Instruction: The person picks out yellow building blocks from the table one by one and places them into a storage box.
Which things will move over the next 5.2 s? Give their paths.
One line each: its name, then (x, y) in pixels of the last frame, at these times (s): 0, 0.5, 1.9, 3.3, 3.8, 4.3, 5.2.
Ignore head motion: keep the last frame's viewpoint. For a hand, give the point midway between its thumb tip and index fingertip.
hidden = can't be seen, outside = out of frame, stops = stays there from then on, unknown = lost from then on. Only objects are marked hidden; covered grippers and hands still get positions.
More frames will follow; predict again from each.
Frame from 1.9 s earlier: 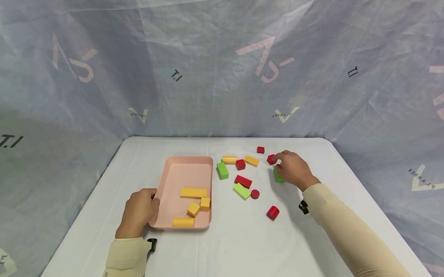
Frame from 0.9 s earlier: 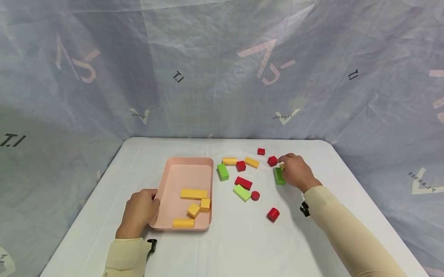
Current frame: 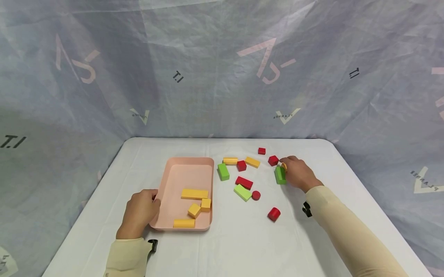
small yellow cube block: (284, 166) (284, 166) (287, 168) (290, 166) (287, 164) (281, 163) (274, 163)
right hand: (285, 167) (283, 169) (285, 170) (287, 168) (283, 167) (278, 167) (270, 167)

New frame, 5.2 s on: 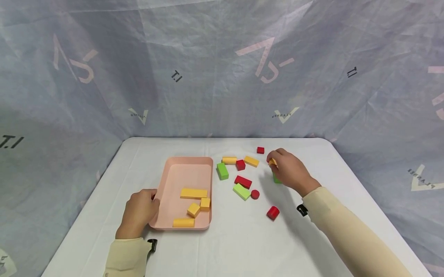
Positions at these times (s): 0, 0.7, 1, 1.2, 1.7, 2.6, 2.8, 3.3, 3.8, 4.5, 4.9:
small yellow cube block: (273, 162) (268, 164) (266, 165) (265, 165) (261, 168) (252, 174) (250, 176) (242, 181) (235, 186) (226, 192) (218, 196)
right hand: (269, 166) (264, 168) (263, 169) (261, 170) (257, 172) (248, 178) (246, 180) (239, 184) (232, 189) (223, 195) (215, 198)

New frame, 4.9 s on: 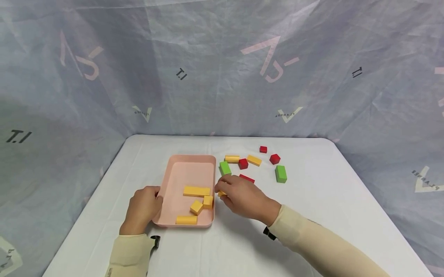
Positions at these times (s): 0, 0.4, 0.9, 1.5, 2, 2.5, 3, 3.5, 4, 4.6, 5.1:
small yellow cube block: (222, 194) (216, 198) (208, 203) (202, 218) stops
right hand: (219, 196) (213, 202) (204, 207) (205, 208) (210, 201) (212, 200) (215, 196) (219, 192) (223, 184) (224, 178) (230, 172)

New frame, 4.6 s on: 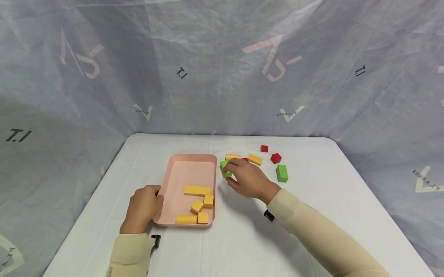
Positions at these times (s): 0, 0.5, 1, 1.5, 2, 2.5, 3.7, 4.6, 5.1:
right hand: (225, 178) (231, 172) (234, 169) (235, 167) (234, 165) (235, 160) stops

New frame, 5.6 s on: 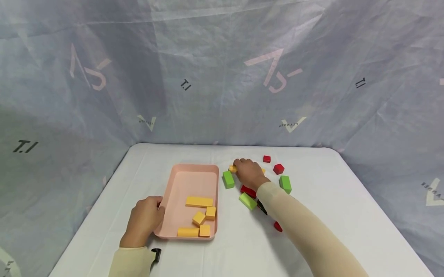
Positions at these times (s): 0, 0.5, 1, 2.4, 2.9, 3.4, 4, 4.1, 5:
yellow cylinder block: (234, 168) (236, 166) (233, 165) (214, 174) (210, 179) (205, 184) (198, 194) (197, 194) (195, 200)
right hand: (235, 170) (237, 168) (234, 168) (214, 177) (211, 182) (206, 186) (200, 196) (200, 196) (197, 202)

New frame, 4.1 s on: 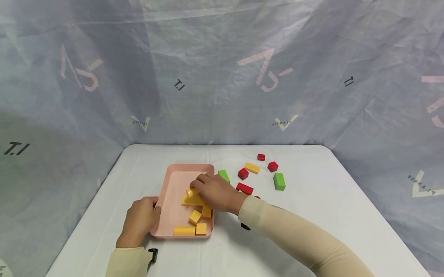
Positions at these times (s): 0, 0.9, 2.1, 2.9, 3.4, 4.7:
yellow cylinder block: (193, 192) (191, 199) (190, 213) stops
right hand: (195, 194) (192, 201) (196, 199) (202, 196) (209, 191) (227, 180)

